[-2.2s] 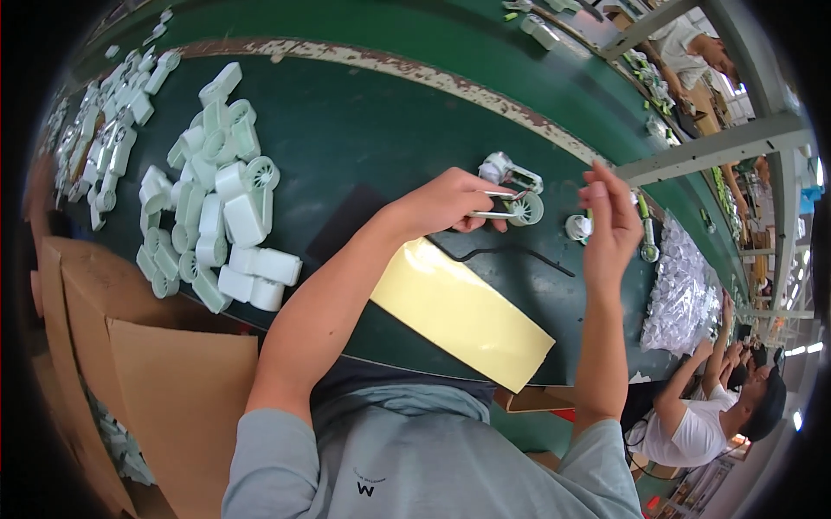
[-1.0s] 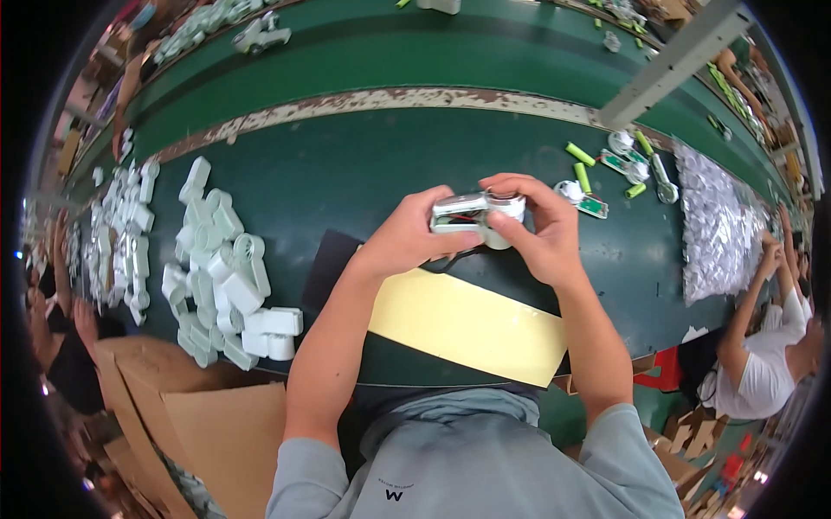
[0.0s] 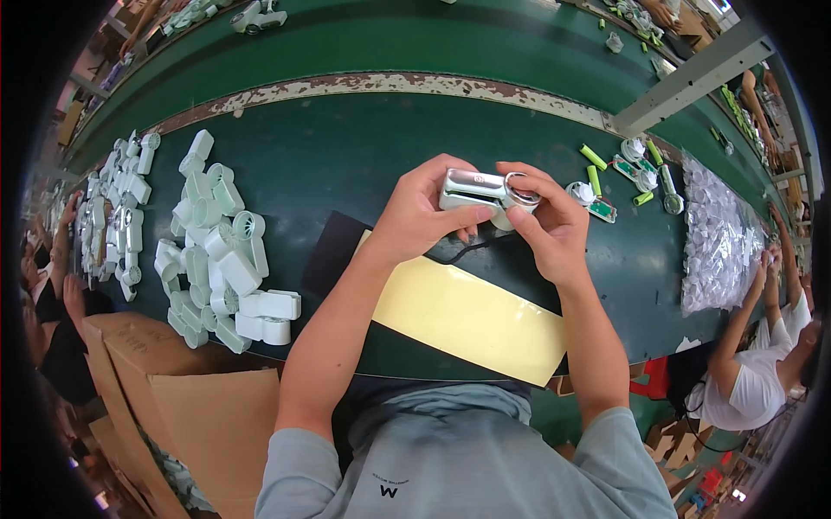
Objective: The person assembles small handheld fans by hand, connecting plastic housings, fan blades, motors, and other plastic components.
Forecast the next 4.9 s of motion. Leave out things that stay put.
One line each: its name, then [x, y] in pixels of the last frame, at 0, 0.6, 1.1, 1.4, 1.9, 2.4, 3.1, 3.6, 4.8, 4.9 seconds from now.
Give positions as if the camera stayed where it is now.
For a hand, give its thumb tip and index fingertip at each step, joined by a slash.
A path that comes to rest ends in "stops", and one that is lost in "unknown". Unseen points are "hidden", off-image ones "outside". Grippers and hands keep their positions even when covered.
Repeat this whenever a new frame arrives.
mint green fan housing: [480, 208] [479, 205] [473, 198] [502, 207] [503, 226] [510, 230] [500, 246] [520, 247] [504, 215] [504, 214]
fan motor and circuit board assembly with battery: [491, 186] [485, 187] [485, 187] [513, 228] [521, 238] [529, 248] [521, 219] hidden [526, 219] [526, 218]
left hand: [490, 211]/[480, 184] [490, 213]/[478, 190] [488, 207]/[480, 183] [501, 233]/[504, 202] [513, 251]/[509, 215] [516, 254]/[518, 214] [507, 218]/[509, 240] [518, 266]/[518, 233] [498, 229]/[517, 194] [500, 229]/[519, 194]
right hand: [509, 214]/[510, 180] [511, 216]/[509, 186] [506, 212]/[498, 179] [545, 185]/[521, 171] [562, 184]/[528, 204] [575, 202]/[537, 208] [546, 214]/[530, 212] [569, 212]/[534, 218] [557, 201]/[533, 181] [559, 201]/[533, 180]

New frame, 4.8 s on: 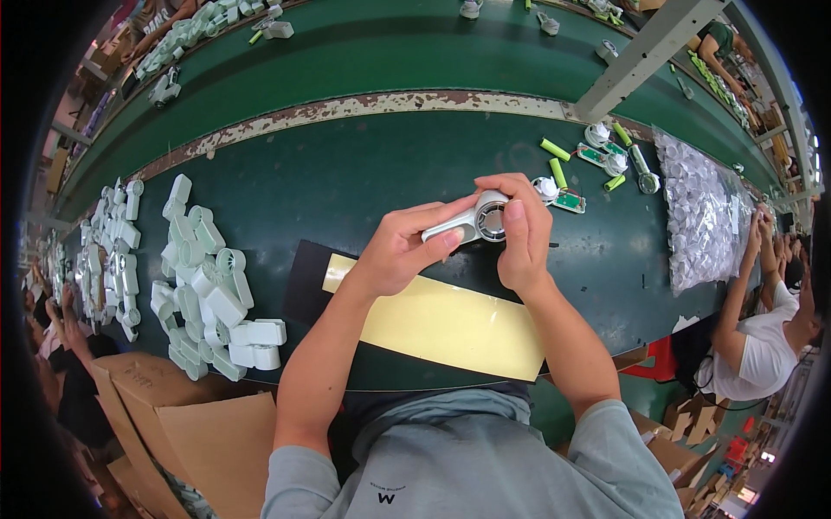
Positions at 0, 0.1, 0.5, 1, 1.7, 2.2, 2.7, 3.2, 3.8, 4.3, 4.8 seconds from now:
mint green fan housing: [467, 222] [468, 221] [455, 216] [392, 35] stops
fan motor and circuit board assembly with battery: [483, 223] [483, 222] [488, 219] [438, 62] hidden hidden hidden hidden hidden hidden hidden
mint green fan housing: [177, 196] [177, 196] [177, 196] [177, 196] [177, 196] [177, 196] [177, 196] [174, 164] [450, 206] [435, 192] [439, 199]
fan motor and circuit board assembly with battery: hidden hidden [527, 12] [527, 12] [515, 17] [511, 44] [467, 218] [501, 225] [519, 169] [515, 171] [517, 182]
left hand: [458, 237]/[474, 200] [460, 237]/[475, 199] [455, 215]/[463, 179] [393, 171]/[387, 152] [455, 213]/[452, 184] [458, 197]/[457, 172] [361, 122]/[347, 108] [177, 175]/[171, 139] [442, 219]/[434, 184] [420, 210]/[412, 183] [399, 189]/[414, 185]
right hand: [511, 201]/[487, 184] [512, 201]/[486, 184] [493, 201]/[484, 178] [434, 113]/[426, 121] [515, 35]/[522, 6] [515, 53]/[518, 33] [490, 225]/[488, 194] [469, 241]/[470, 208] [481, 205]/[497, 140] [490, 202]/[508, 154] [477, 216]/[491, 166]

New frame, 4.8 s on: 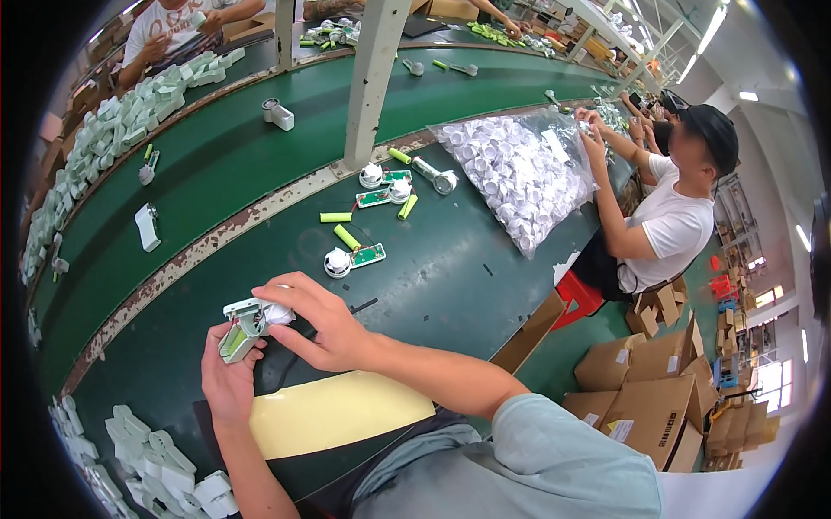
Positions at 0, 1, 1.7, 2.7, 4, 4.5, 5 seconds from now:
mint green fan housing: [241, 337] [261, 351] [146, 354] [248, 353] [249, 351] [252, 349] [264, 352]
fan motor and circuit board assembly with battery: [258, 311] [251, 317] [142, 364] [232, 328] [232, 337] [261, 314] [243, 342]
left hand: [224, 336]/[235, 324] [274, 348]/[280, 320] [168, 323]/[170, 308] [264, 342]/[267, 318] [262, 344]/[267, 314] [266, 334]/[272, 324] [287, 346]/[287, 333]
right hand: [279, 330]/[262, 290] [292, 293]/[283, 248] [252, 437]/[244, 430] [316, 418]/[297, 407] [291, 278]/[275, 252] [297, 294]/[284, 262] [282, 319]/[273, 298]

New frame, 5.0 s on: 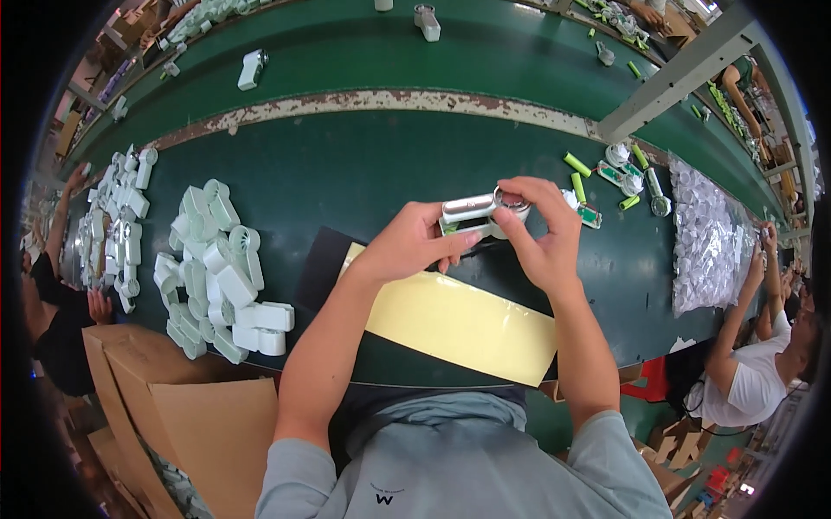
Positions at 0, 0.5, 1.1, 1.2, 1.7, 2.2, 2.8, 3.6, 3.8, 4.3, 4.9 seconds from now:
mint green fan housing: [475, 228] [456, 234] [480, 230] [494, 227] [496, 226] [494, 237] [502, 240] [501, 233] [495, 232] [523, 240] [517, 241]
fan motor and circuit board assembly with battery: [484, 205] [483, 205] [477, 220] [481, 237] [494, 244] [494, 261] [494, 253] [495, 243] [483, 234] hidden hidden
left hand: [480, 238]/[482, 226] [480, 236]/[479, 226] [475, 241]/[482, 204] [480, 253]/[492, 213] [493, 255]/[496, 214] [502, 271]/[503, 225] [503, 272]/[502, 228] [489, 252]/[490, 232] [473, 226]/[485, 251] [505, 269]/[505, 223] [510, 271]/[505, 223]
right hand: [501, 212]/[508, 188] [495, 207]/[499, 191] [518, 202]/[508, 177] [521, 194]/[497, 196] [526, 193]/[503, 207] [541, 208]/[518, 216] [547, 214]/[519, 216] [536, 198]/[509, 205] [533, 219]/[521, 190] [557, 211]/[524, 217] [554, 219]/[527, 219]

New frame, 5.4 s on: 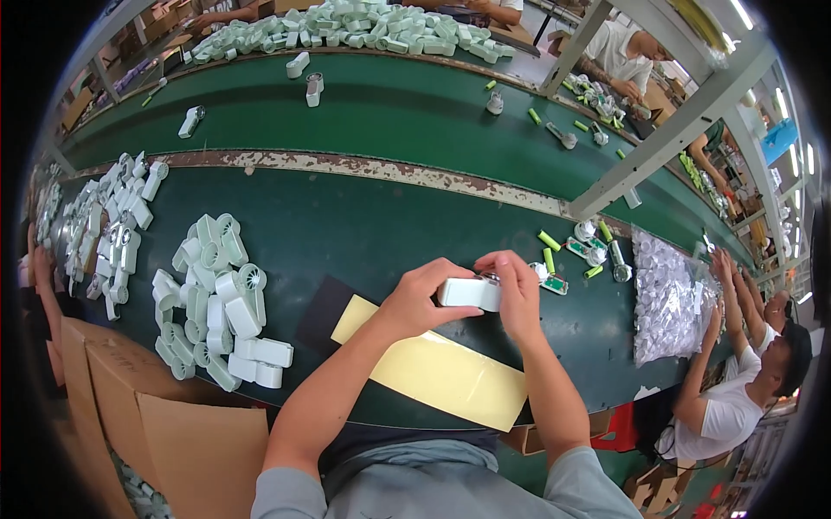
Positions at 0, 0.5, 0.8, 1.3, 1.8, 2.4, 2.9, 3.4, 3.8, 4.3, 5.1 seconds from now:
mint green fan housing: [470, 295] [348, 130] stops
mint green fan housing: hidden hidden hidden hidden hidden [204, 224] [423, 214] [459, 278] [454, 265] [464, 266] [454, 244]
fan motor and circuit board assembly with battery: [561, 135] [561, 135] [561, 135] [532, 127] [529, 287] [556, 294] [558, 310] [508, 252] [513, 260] [525, 261] [435, 235]
left hand: [477, 313]/[474, 278] [425, 248]/[417, 223] [441, 265]/[437, 243] [457, 273]/[453, 246] [444, 243]/[441, 222] [218, 237]/[208, 212] [407, 202]/[412, 207] [434, 239]/[466, 270] [435, 244]/[462, 266] [458, 272]/[472, 274] [444, 252]/[456, 256]
right hand: [499, 253]/[483, 257] [463, 173]/[458, 171] [537, 144]/[547, 135] [534, 143]/[548, 134] [512, 265]/[519, 250] [491, 304]/[497, 272] [510, 318]/[530, 263] [505, 293]/[529, 257] [505, 301]/[528, 267] [512, 293]/[537, 260] [528, 269]/[538, 244]

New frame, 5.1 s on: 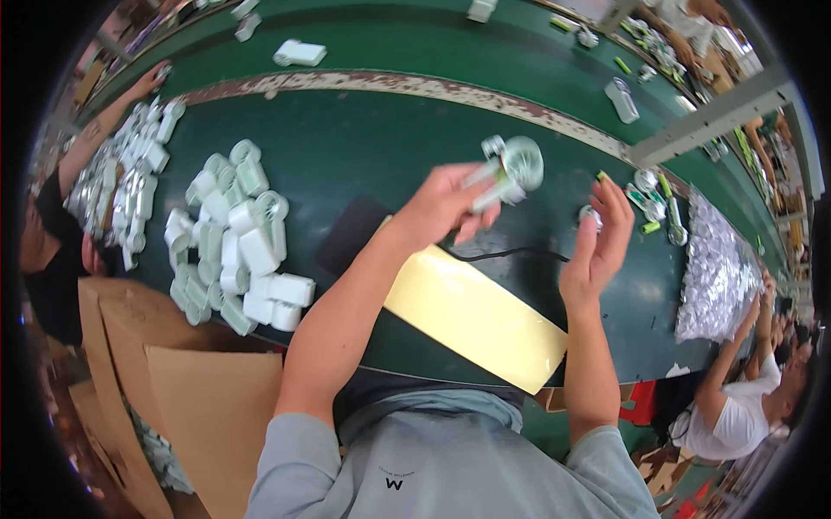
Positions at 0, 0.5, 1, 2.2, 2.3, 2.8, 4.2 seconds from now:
mint green fan housing: [506, 173] [388, 92] [398, 106] [502, 202] [495, 203] [492, 206] [513, 219]
fan motor and circuit board assembly with battery: [496, 151] [345, 109] [362, 97] [514, 174] [515, 175] [513, 177] [532, 192]
left hand: [494, 181]/[507, 188] [386, 105]/[405, 111] [392, 112]/[410, 115] [480, 207]/[508, 193] [478, 205]/[509, 196] [477, 205]/[507, 203] [499, 213]/[513, 211]
right hand: [590, 212]/[604, 185] [375, 280]/[374, 266] [371, 281]/[372, 269] [502, 228]/[506, 213] [502, 212]/[502, 200] [502, 211]/[502, 202] [548, 210]/[542, 184]

